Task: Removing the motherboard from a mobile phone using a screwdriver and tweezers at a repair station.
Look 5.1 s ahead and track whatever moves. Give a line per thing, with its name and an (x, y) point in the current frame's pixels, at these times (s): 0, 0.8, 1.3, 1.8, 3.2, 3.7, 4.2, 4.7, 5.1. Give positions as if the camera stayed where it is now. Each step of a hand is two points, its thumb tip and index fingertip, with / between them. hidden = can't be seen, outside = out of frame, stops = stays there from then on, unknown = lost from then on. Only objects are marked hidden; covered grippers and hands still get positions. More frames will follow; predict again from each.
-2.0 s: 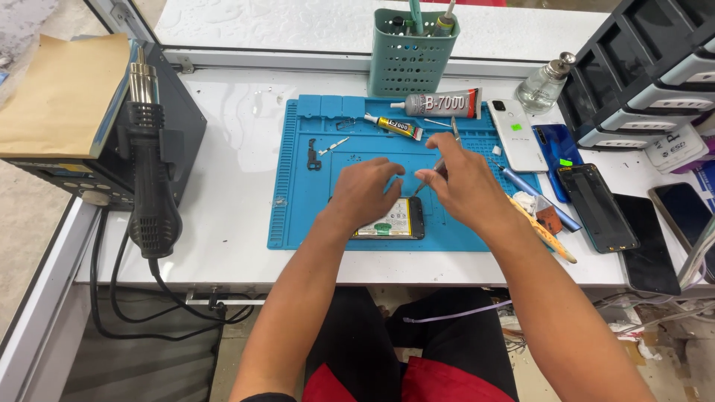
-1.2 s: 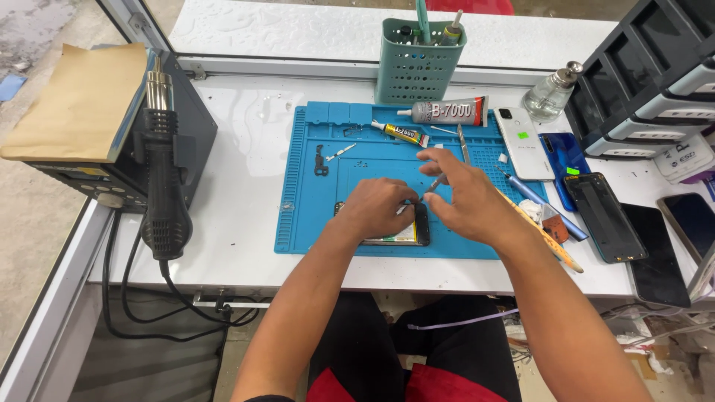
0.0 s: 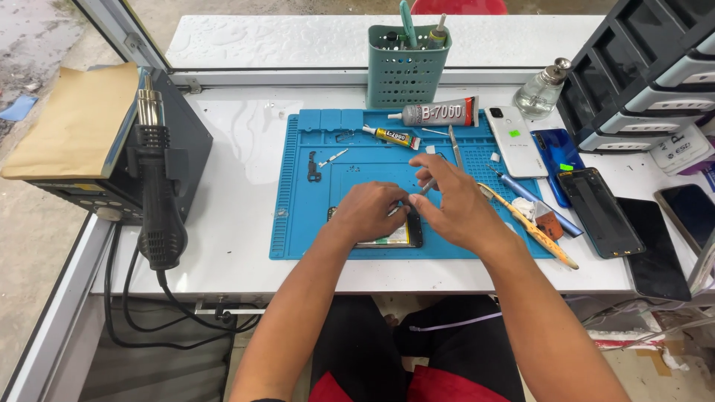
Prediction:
red-capped precision screwdriver: (426, 189) (435, 189) (438, 189) (473, 182) (486, 222) stops
left hand: (405, 208)/(407, 207) (401, 207)/(407, 207) (402, 210)/(410, 207) (354, 167)/(358, 162) (388, 188)/(389, 186) stops
right hand: (416, 198)/(412, 162) (429, 194)/(422, 165) (434, 195)/(424, 170) (472, 177)/(506, 144) (430, 213)/(431, 211) (405, 204)/(415, 207) (406, 200)/(412, 204) (398, 199)/(409, 200) (398, 201)/(407, 197)

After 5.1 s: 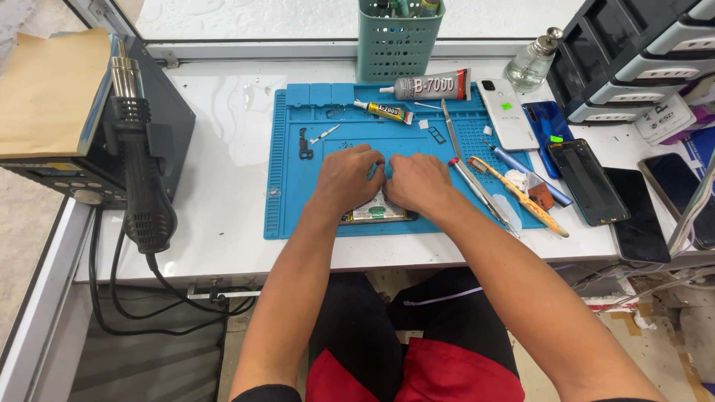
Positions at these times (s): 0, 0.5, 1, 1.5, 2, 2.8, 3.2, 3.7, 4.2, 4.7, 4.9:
red-capped precision screwdriver: (480, 194) (468, 180) (476, 174) (455, 192) (439, 190) (430, 189) (425, 196) (426, 193) (436, 189) (441, 189) (443, 186)
right hand: (393, 177)/(401, 173) (464, 173)/(468, 166) (477, 161)/(480, 161) (453, 190)/(456, 177) (432, 192)/(439, 182) (420, 193)/(427, 177) (420, 195)/(422, 178) (423, 215)/(405, 188) (427, 198)/(416, 174) (430, 197)/(421, 173) (430, 197)/(423, 172)

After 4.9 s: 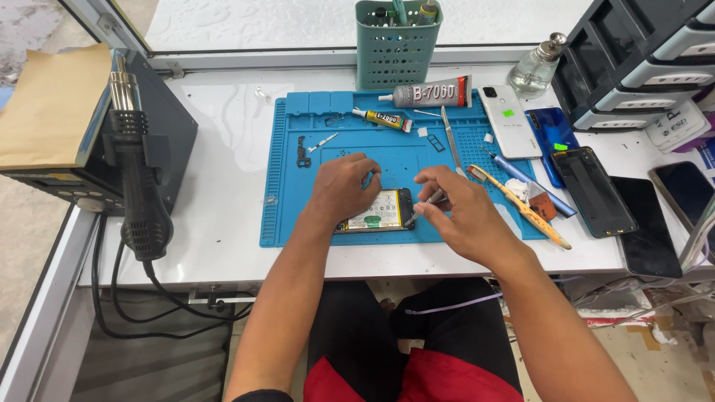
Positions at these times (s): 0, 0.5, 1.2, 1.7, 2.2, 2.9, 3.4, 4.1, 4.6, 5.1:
red-capped precision screwdriver: (433, 198) (442, 201) (483, 194) (475, 204) hidden hidden hidden hidden (461, 218) (461, 218)
left hand: (376, 174)/(379, 172) (401, 222)/(405, 215) (338, 145)/(341, 141) (348, 150)/(347, 143) (357, 158)/(360, 153) (359, 160)/(361, 158) stops
right hand: (423, 208)/(416, 182) (431, 210)/(429, 184) (488, 197)/(492, 167) (469, 203)/(467, 186) (408, 194)/(410, 187) (392, 192)/(400, 182) (395, 189)/(402, 191) (390, 187)/(401, 184) (423, 188)/(414, 182) (425, 194)/(417, 180)

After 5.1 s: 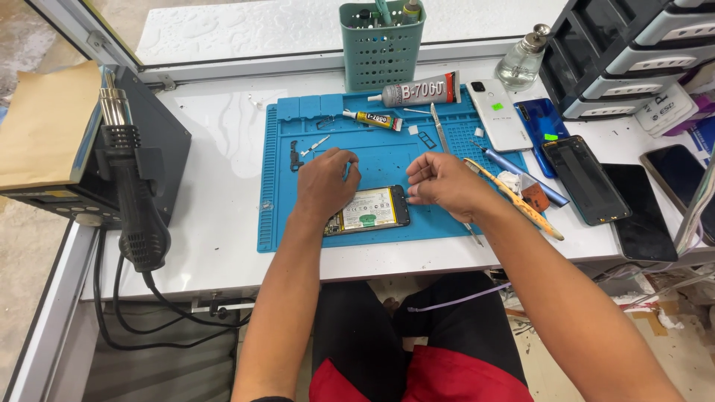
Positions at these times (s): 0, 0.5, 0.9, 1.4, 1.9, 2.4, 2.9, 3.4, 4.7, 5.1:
opened phone with exposed battery: (363, 211) (364, 213) (365, 220) (365, 218) (365, 218) (364, 216) (361, 219) (365, 202) (395, 166) (399, 170)
black plastic phone speaker cover: (400, 205) (400, 205) (400, 205) (400, 205) (400, 205) (400, 205) (398, 209) (403, 176) (397, 153) (404, 156)
left hand: (352, 164)/(357, 162) (374, 178)/(377, 173) (390, 216)/(406, 198) (391, 220)/(406, 205) (386, 218)/(407, 204) (388, 218)/(394, 185) (384, 232)/(368, 196) (378, 192)/(380, 180) (394, 172)/(386, 174) (402, 175)/(392, 178)
right hand: (417, 191)/(409, 178) (416, 193)/(411, 176) (422, 205)/(418, 191) (425, 204)/(423, 202) (426, 204)/(426, 202) (425, 205)/(424, 202) (421, 205)/(419, 200) (425, 194)/(416, 190) (405, 159)/(400, 130) (410, 165)/(402, 139)

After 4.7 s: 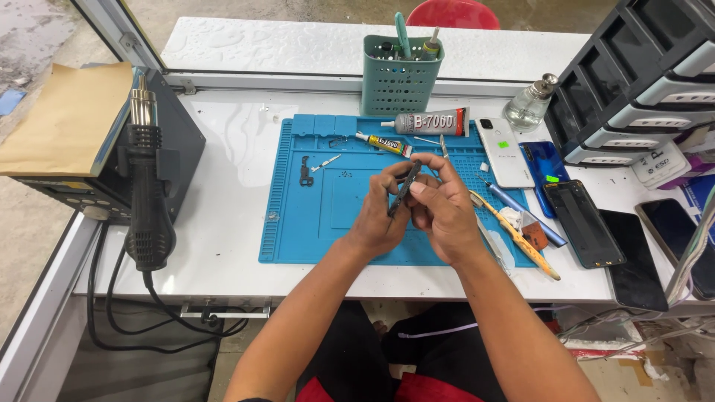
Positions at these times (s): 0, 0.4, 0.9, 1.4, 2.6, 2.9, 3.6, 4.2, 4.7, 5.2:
opened phone with exposed battery: (403, 190) (407, 194) (407, 197) (408, 197) (398, 188) (386, 209) (369, 229) stops
red-capped precision screwdriver: hidden hidden (458, 245) (458, 245) (458, 245) (458, 245) (458, 245) (456, 237) (505, 239) (505, 245)
black plastic phone speaker cover: (411, 179) (416, 183) (417, 185) (419, 183) (410, 185) (460, 170) (476, 170) stops
left hand: (403, 196)/(395, 197) (409, 200)/(400, 202) (411, 201)/(403, 203) (411, 201)/(402, 200) (407, 184)/(401, 181) (403, 187)/(408, 173) (389, 227)/(392, 205) (397, 247)/(399, 199) stops
right hand: (415, 185)/(412, 157) (419, 191)/(413, 165) (424, 191)/(408, 169) (424, 189)/(410, 170) (416, 190)/(411, 161) (468, 172)/(466, 152) (477, 179)/(489, 164) (449, 236)/(454, 235) (507, 242)/(508, 239) (500, 245)/(504, 232)

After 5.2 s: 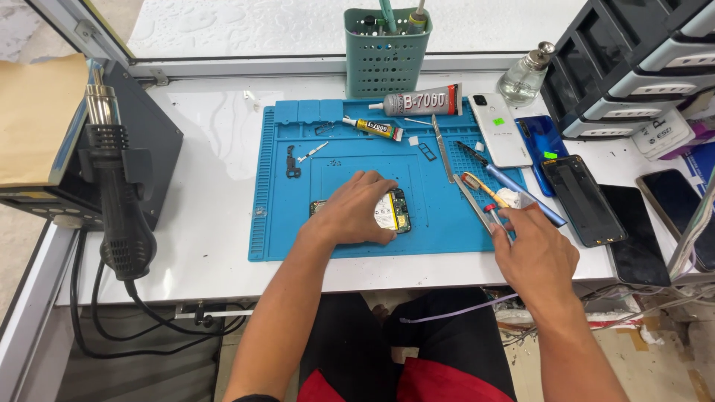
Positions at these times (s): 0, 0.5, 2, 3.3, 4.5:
opened phone with exposed battery: (362, 216) (370, 216) (370, 168) (378, 178) (378, 176)
left hand: (390, 240)/(394, 184) (398, 240)/(404, 182) (372, 167)/(384, 145) (374, 171)/(399, 163) (372, 170)/(397, 165)
right hand: (499, 229)/(503, 215) (428, 219)/(423, 204) (398, 207)/(395, 201) (396, 214)/(397, 215) (394, 218)/(400, 217)

